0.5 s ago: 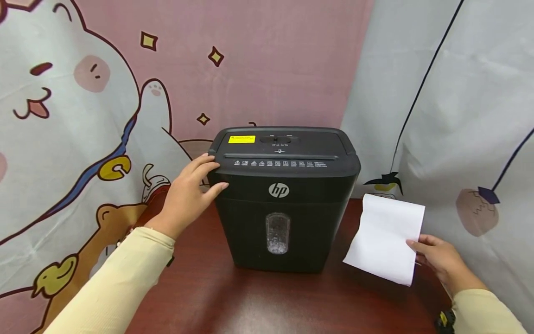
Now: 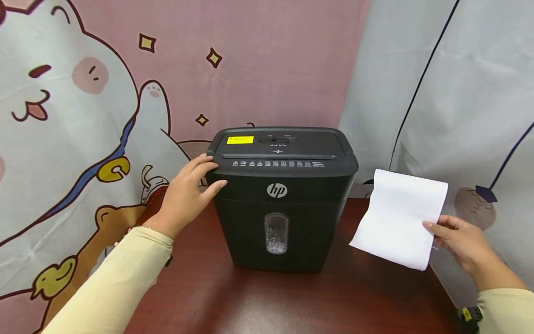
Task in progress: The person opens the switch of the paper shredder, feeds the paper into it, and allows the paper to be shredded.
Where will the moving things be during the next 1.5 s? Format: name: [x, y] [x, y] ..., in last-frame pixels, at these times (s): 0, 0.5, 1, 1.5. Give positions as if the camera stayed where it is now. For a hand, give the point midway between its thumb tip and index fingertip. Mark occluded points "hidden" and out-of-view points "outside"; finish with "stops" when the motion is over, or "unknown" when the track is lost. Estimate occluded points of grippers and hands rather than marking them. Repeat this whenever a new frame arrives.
white sheet of paper: [392, 223] [400, 205] [411, 182] [389, 154]
left hand: [226, 175] [225, 170] [228, 162] [238, 149]

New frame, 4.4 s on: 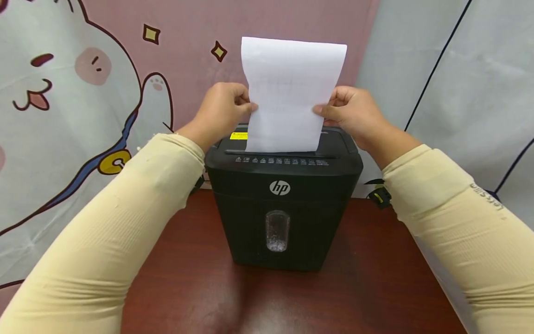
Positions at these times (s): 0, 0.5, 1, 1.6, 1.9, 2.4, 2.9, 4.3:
white sheet of paper: [288, 96] [286, 104] [284, 104] [283, 107] [281, 106] [279, 112] [275, 118] [277, 140]
left hand: [258, 109] [256, 116] [256, 118] [255, 118] [253, 118] [251, 124] [248, 131] [250, 133]
right hand: [320, 110] [316, 115] [313, 127] [311, 129] [309, 133] [307, 143] stops

